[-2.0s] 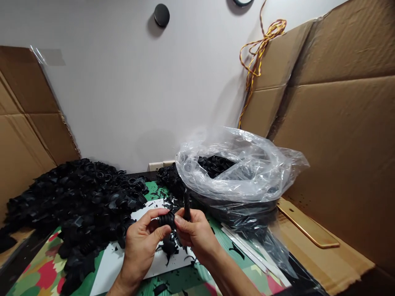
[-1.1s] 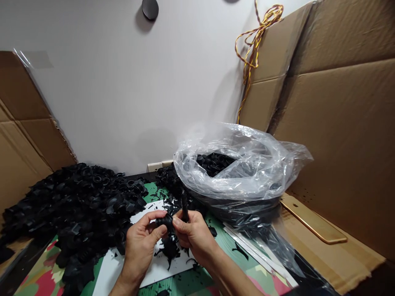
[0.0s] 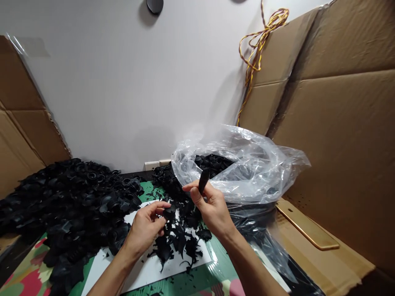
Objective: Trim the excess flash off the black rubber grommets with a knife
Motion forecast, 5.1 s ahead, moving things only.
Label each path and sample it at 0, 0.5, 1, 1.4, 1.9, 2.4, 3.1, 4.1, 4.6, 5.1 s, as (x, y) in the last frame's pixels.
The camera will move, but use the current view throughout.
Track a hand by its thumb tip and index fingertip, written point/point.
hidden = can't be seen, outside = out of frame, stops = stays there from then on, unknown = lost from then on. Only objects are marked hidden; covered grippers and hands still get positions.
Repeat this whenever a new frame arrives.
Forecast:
black-handled trimming knife: (202, 184) (197, 202) (177, 218) (163, 228) (156, 236) (212, 191) (171, 222) (182, 204) (193, 199) (204, 195)
black rubber grommet: hidden (160, 215) (163, 217) (162, 222) (159, 226) (135, 219) (152, 218) (162, 230) (157, 217) (153, 210)
left hand: (166, 217)/(170, 206) (163, 214)/(155, 204) (160, 215)/(156, 212) (160, 214)/(159, 214) (158, 215)/(155, 228) (140, 206)/(137, 214) (149, 207)/(149, 220) (170, 229)/(169, 228) (163, 221)/(158, 209) (153, 211)/(154, 203)
right hand: (190, 186)/(184, 191) (181, 203)/(177, 209) (167, 219)/(168, 225) (169, 230)/(170, 234) (165, 234)/(164, 240) (192, 195)/(198, 206) (161, 220)/(157, 216) (179, 206)/(180, 212) (185, 200)/(187, 207) (194, 194)/(195, 203)

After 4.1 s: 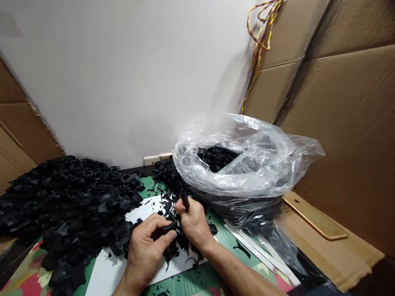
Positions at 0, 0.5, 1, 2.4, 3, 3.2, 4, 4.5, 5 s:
black-handled trimming knife: (185, 201) (197, 195) (208, 191) (173, 217) (179, 217) (180, 214) (188, 195) (177, 217) (194, 199)
black rubber grommet: (165, 230) (160, 217) (155, 210) (158, 222) (162, 221) (163, 222) (171, 227) (163, 224) (165, 221)
left hand: (174, 229)/(173, 228) (166, 221)/(160, 208) (154, 211)/(154, 201) (154, 207)/(162, 222) (171, 225)/(167, 211) (170, 226)/(169, 216) (177, 236)/(175, 220) (174, 230)/(169, 219) (172, 222)/(164, 214)
right hand: (182, 203)/(184, 210) (188, 196)/(191, 204) (198, 190)/(199, 199) (166, 223)/(160, 217) (168, 218)/(167, 216) (171, 213)/(174, 222) (182, 196)/(178, 197) (172, 219)/(173, 224) (184, 196)/(185, 207)

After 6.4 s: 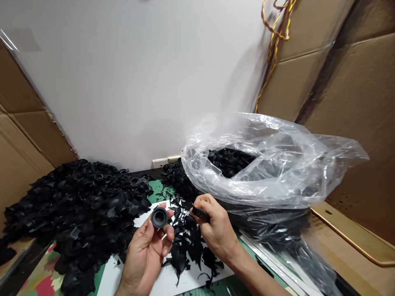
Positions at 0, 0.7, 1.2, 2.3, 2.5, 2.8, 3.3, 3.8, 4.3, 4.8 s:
black-handled trimming knife: (200, 214) (200, 207) (186, 224) (200, 206) (197, 212) (195, 213) (193, 216) (192, 220) (190, 226) (176, 231)
black rubber grommet: (159, 218) (162, 220) (170, 220) (169, 223) (167, 223) (167, 223) (167, 222) (167, 222) (169, 224) (172, 223)
left hand: (157, 216)/(162, 207) (160, 217)/(166, 212) (167, 218)/(171, 218) (166, 217)/(176, 218) (165, 216)/(175, 217) (166, 216)/(173, 217) (166, 217)/(173, 218) (166, 218)/(167, 223) (168, 219)/(170, 223) (172, 222)/(172, 227)
right hand: (201, 215)/(195, 218) (189, 207)/(190, 217) (177, 225)/(175, 237) (196, 209)/(197, 216) (190, 214)/(197, 224) (191, 215)/(190, 220) (189, 220)/(191, 232) (193, 223)/(189, 228) (186, 226)/(177, 228) (178, 231)/(177, 234)

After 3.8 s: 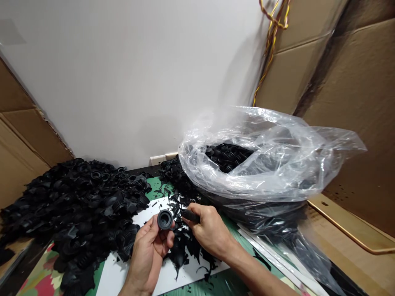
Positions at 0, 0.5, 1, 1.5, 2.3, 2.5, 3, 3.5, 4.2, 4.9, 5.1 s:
black-handled trimming knife: (189, 216) (188, 222) (173, 227) (214, 200) (172, 234) (169, 238) (186, 211) (183, 214) (197, 205) (192, 208) (190, 209)
left hand: (163, 215)/(165, 220) (165, 216)/(167, 220) (169, 219)/(169, 224) (163, 212)/(169, 218) (169, 215)/(167, 227) (170, 216)/(169, 225) (167, 214)/(172, 224) (173, 218)/(171, 219) (164, 214)/(169, 222) (168, 217)/(169, 223) (168, 218)/(170, 224)
right hand: (190, 219)/(187, 225) (184, 223)/(175, 225) (176, 227)/(174, 230) (194, 196)/(201, 211) (175, 235)/(170, 234) (179, 233)/(174, 230) (174, 219)/(175, 226) (176, 226)/(180, 232) (187, 205)/(195, 215) (182, 207)/(187, 216) (180, 209)/(185, 217)

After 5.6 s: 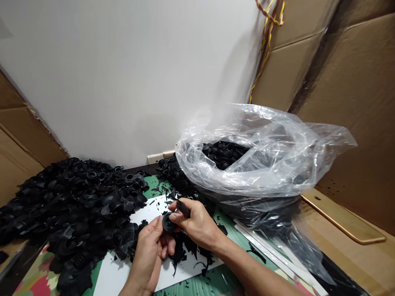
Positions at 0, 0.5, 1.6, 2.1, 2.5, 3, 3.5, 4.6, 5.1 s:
black-handled trimming knife: (183, 209) (181, 209) (188, 210) (185, 214) (183, 218) (191, 206) (191, 205) stops
black rubber grommet: (169, 222) (172, 227) (171, 225) (171, 227) (172, 229) (173, 221) (174, 220) (176, 210) (175, 210)
left hand: (168, 215)/(172, 224) (171, 218)/(173, 225) (166, 222)/(167, 218) (166, 223)/(168, 219) (163, 229)/(169, 231) (157, 218)/(159, 235) (164, 217)/(169, 218) (160, 217)/(162, 224) (166, 214)/(169, 223)
right hand: (171, 215)/(171, 215) (181, 218)/(176, 222) (172, 220)/(172, 216) (170, 224)/(169, 220) (165, 237)/(169, 227) (180, 211)/(178, 217) (180, 210)/(176, 217) (183, 207)/(174, 200) (182, 206)/(174, 208)

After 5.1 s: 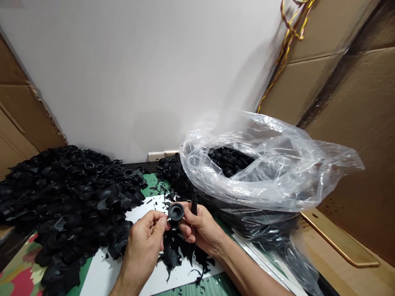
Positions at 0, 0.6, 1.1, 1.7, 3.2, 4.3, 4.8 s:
black rubber grommet: (176, 212) (175, 218) (175, 221) (175, 222) (175, 221) (178, 219) (179, 217)
left hand: (166, 215)/(167, 224) (169, 222)/(176, 229) (170, 227)/(174, 238) (170, 226)/(177, 232) (166, 217)/(168, 222) (167, 218)/(170, 228) (165, 213)/(164, 213)
right hand: (184, 208)/(174, 209) (181, 204)/(179, 216) (181, 213)/(174, 218) (177, 213)/(181, 222) (177, 215)/(177, 211) (182, 215)/(181, 211) (182, 213)/(182, 208)

